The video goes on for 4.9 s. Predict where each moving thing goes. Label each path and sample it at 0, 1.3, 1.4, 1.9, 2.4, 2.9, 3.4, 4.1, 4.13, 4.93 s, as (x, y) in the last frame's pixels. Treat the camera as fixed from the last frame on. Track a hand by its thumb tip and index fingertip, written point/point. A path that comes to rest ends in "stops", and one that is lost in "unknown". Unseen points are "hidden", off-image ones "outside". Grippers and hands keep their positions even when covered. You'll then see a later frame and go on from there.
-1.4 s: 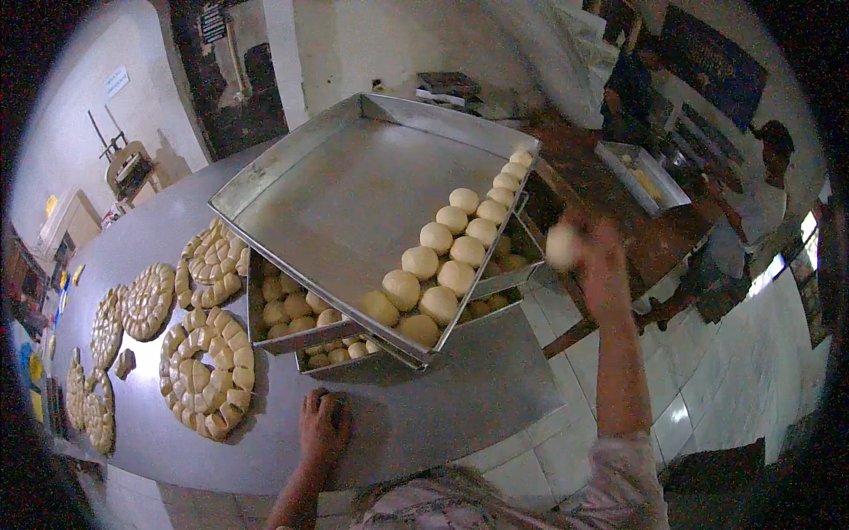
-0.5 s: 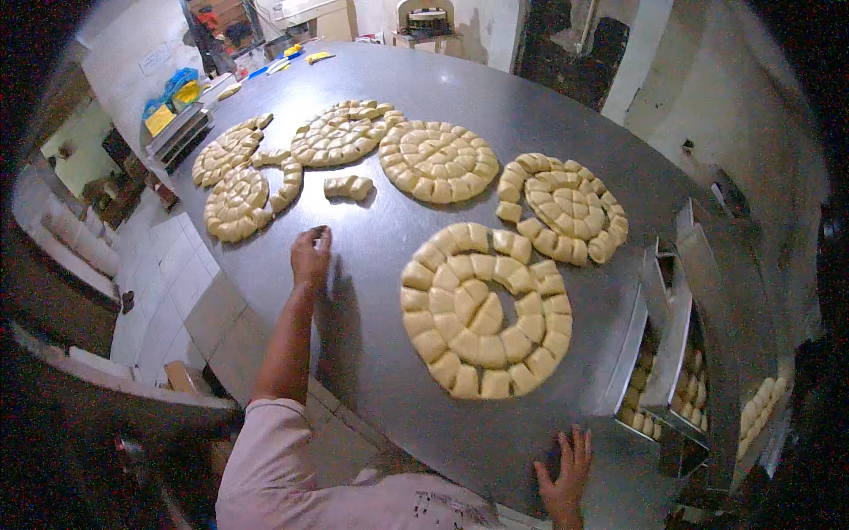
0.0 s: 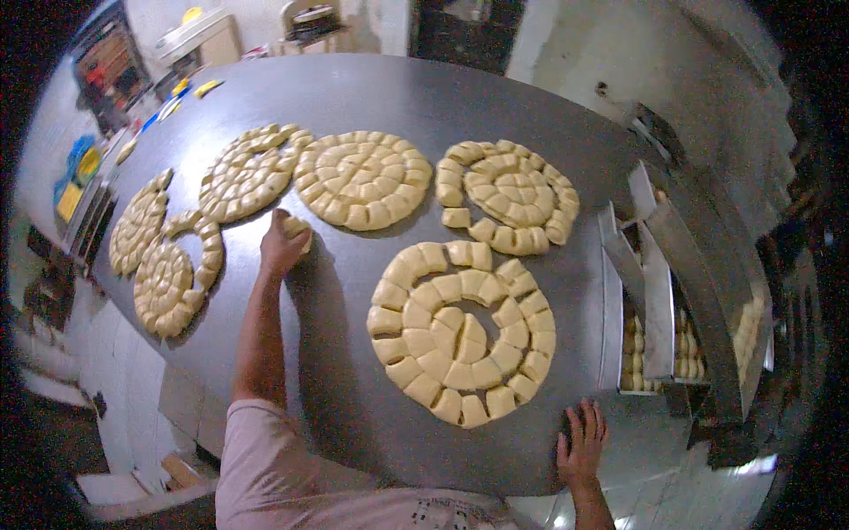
dough ball: hidden hidden hidden (666, 434) (760, 390) (759, 349) (755, 312) stops
dough ball: (289, 228) (528, 430) (514, 430) (476, 422) (536, 427) (553, 449) (645, 454) (733, 393) (736, 390) (793, 323)
dough ball: (302, 235) (588, 427) (588, 427) (588, 427) (588, 427) (588, 427) (588, 427) (583, 433) (591, 433) (611, 431)
left hand: (308, 229)/(291, 218) (524, 436)/(532, 412) (503, 435)/(504, 415) (502, 420)/(492, 409) (554, 423)/(543, 420) (564, 447)/(554, 448) (615, 483)/(622, 474) (572, 432)/(575, 418) (579, 432)/(580, 421) (599, 437)/(595, 421)
right hand: (563, 437)/(574, 414) (648, 423)/(660, 415) (628, 436)/(642, 425) (653, 427)/(663, 422) (758, 393)/(761, 378) (759, 302)/(753, 292) (636, 478)/(643, 456) (660, 422)/(669, 419) (662, 414)/(670, 412) (797, 329)/(802, 314)

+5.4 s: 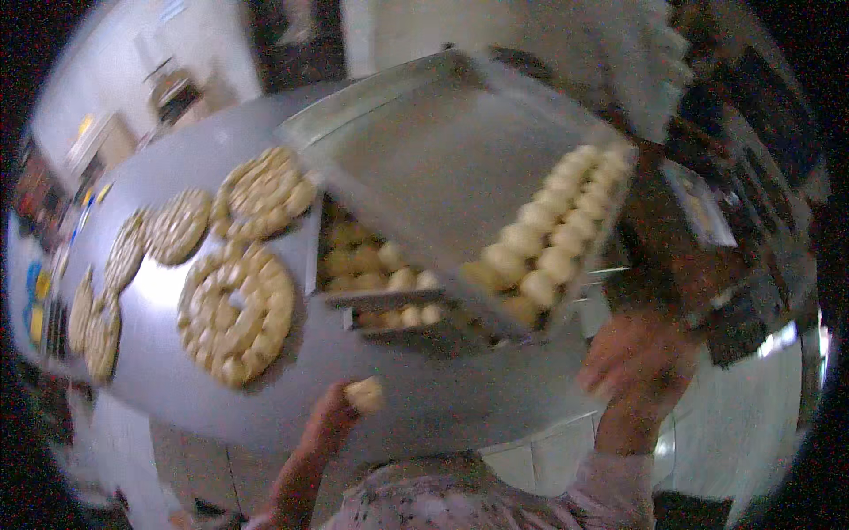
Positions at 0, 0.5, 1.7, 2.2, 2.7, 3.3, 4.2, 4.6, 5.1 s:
dough ball: (363, 395) (501, 389) (564, 384) (623, 155) hidden hidden hidden (631, 162) (631, 162)
dough ball: hidden hidden (371, 377) (311, 396) (305, 408) (439, 416) hidden hidden (622, 341)
dough ball: hidden hidden hidden hidden hidden hidden (328, 397) (335, 382) (335, 380)
left hand: (365, 408)/(357, 384) (273, 367)/(260, 338) (379, 388)/(376, 368) (319, 390)/(311, 379) (328, 406)/(314, 387) (413, 427)/(422, 413) (327, 401)/(328, 392) (364, 390)/(350, 385) (361, 390)/(350, 380)
right hand: (621, 336)/(600, 321) (509, 366)/(522, 349) (553, 390)/(564, 376) (643, 134)/(641, 129) (577, 155)/(585, 164) (481, 429)/(461, 402) (504, 355)/(520, 349) (518, 372)/(529, 359) (639, 346)/(631, 319)

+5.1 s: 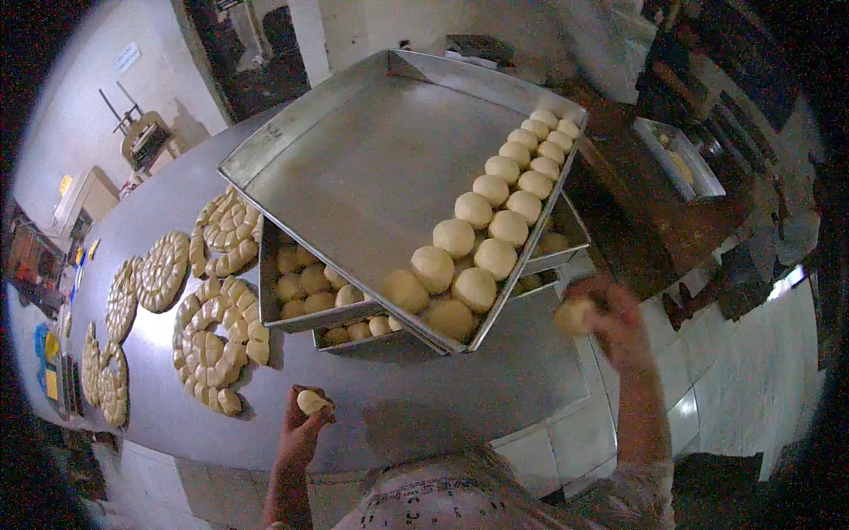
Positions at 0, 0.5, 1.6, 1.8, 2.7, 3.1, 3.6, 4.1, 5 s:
dough ball: (574, 315) (366, 260) stops
dough ball: (313, 401) (332, 417) hidden hidden (421, 198) (392, 240) stops
dough ball: hidden hidden (289, 416) (297, 401) (324, 406) (383, 399) (459, 383) (527, 363) (558, 126)
dough ball: hidden hidden hidden hidden (220, 397) (220, 397) (214, 398) (261, 413) (319, 415)
left hand: (328, 407)/(318, 399) (327, 426)/(322, 414) (294, 421)/(288, 417) (316, 400)/(301, 407) (348, 403)/(332, 409) (357, 448)/(382, 441) (223, 404)/(217, 390) (282, 408)/(271, 410) (344, 407)/(327, 414)
right hand: (590, 320)/(578, 291) (452, 262)/(449, 253) (475, 351)/(485, 344) (506, 339)/(516, 330) (497, 138)/(489, 116) (362, 459)/(342, 437) (465, 378)/(479, 354) (507, 365)/(517, 354) (551, 140)/(549, 111)

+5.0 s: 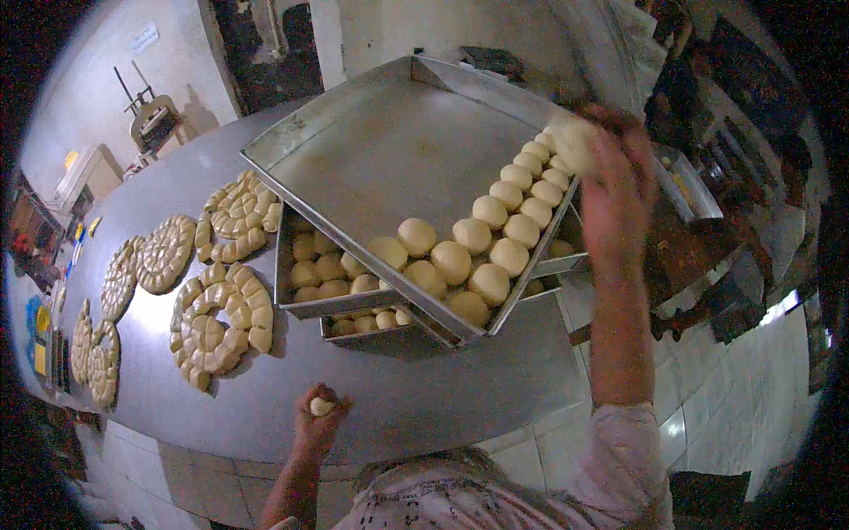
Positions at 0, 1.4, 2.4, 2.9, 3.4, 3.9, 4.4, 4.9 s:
dough ball: (576, 143) (444, 214) stops
dough ball: (320, 405) hidden (573, 140) (461, 193) stops
dough ball: hidden (292, 399) (337, 396) (391, 422) (482, 389) (504, 379) (526, 369) (494, 178)
dough ball: hidden hidden hidden hidden (203, 360) (265, 430) (326, 389) (338, 379)
dough ball: hidden hidden hidden hidden hidden (261, 412) (306, 377) (313, 381)
left hand: (346, 399)/(329, 405) (301, 398)/(298, 392) (356, 391)/(348, 392) (361, 426)/(377, 413) (199, 358)/(185, 353) (255, 408)/(254, 390) (311, 384)/(308, 367) (320, 389)/(312, 363)
right hand: (569, 155)/(568, 130) (470, 369)/(481, 357) (579, 135)/(580, 108) (381, 441)/(364, 413) (474, 385)/(487, 366) (517, 350)/(527, 341) (521, 371)/(528, 354) (524, 142)/(519, 130)

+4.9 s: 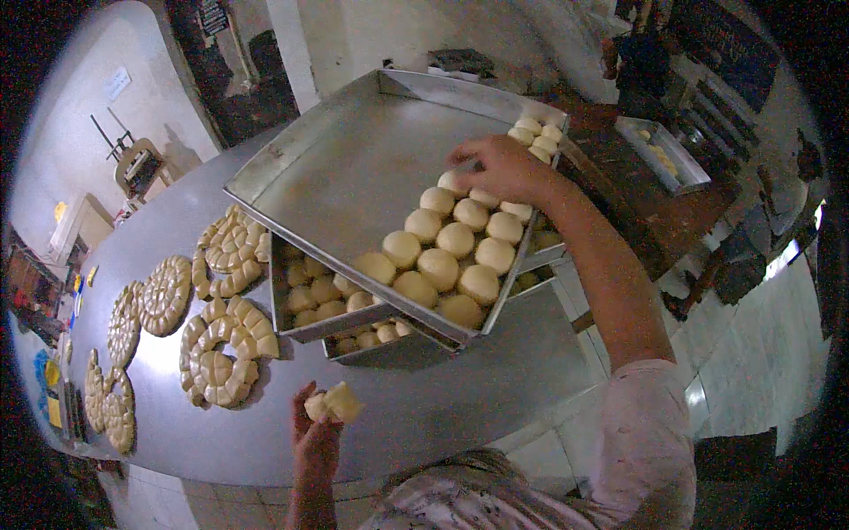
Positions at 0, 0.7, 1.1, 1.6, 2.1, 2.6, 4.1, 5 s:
dough ball: (342, 401) hidden hidden hidden (571, 289) (450, 167) stops
dough ball: (317, 407) (256, 433) (287, 427) (334, 406) (342, 409) (321, 428) hidden (465, 152)
dough ball: hidden hidden hidden hidden hidden hidden (266, 394) (313, 410)
dough piece: hidden hidden hidden hidden hidden hidden (257, 375) (348, 407)
left hand: (325, 413)/(314, 389) (273, 427)/(273, 423) (306, 434)/(293, 419) (336, 409)/(320, 408) (345, 421)/(328, 416) (334, 428)/(329, 418) (272, 399)/(266, 391) (335, 411)/(312, 399)
right hand: (475, 141)/(470, 129) (495, 372)/(498, 353) (512, 337)/(525, 328) (482, 366)/(488, 351) (583, 285)/(578, 269) (525, 87)/(510, 88) (493, 353)/(500, 333) (515, 116)/(511, 110)

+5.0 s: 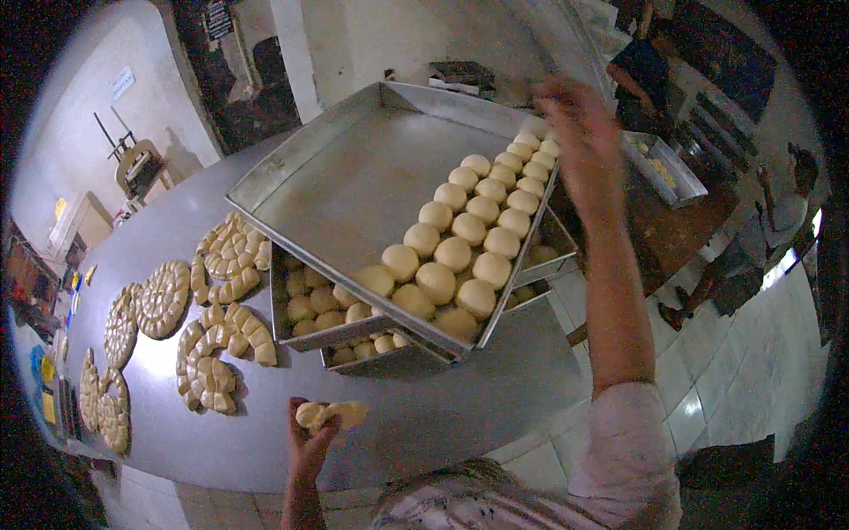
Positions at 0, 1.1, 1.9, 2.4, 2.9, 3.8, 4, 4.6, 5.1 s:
dough ball: (312, 415) hidden (547, 357) (477, 153) stops
dough ball: (224, 403) (249, 440) (289, 418) (294, 441) (416, 435) hidden hidden (591, 182) (465, 139)
dough piece: (348, 413) (334, 409) (334, 409) (334, 409) (334, 409) (278, 422) (341, 411) (310, 428) (321, 436)
left hand: (334, 417)/(312, 404) (245, 419)/(251, 418) (308, 418)/(295, 414) (311, 425)/(300, 427) (368, 459)/(372, 443) (302, 420)/(293, 418) (343, 424)/(337, 405) (327, 421)/(313, 415) (332, 432)/(324, 419)
right hand: (525, 132)/(521, 125) (477, 362)/(488, 348) (539, 357)/(538, 340) (514, 97)/(519, 92) (430, 438)/(419, 424) (515, 351)/(523, 336) (493, 362)/(501, 342) (601, 189)/(597, 161) (539, 194)/(513, 170)

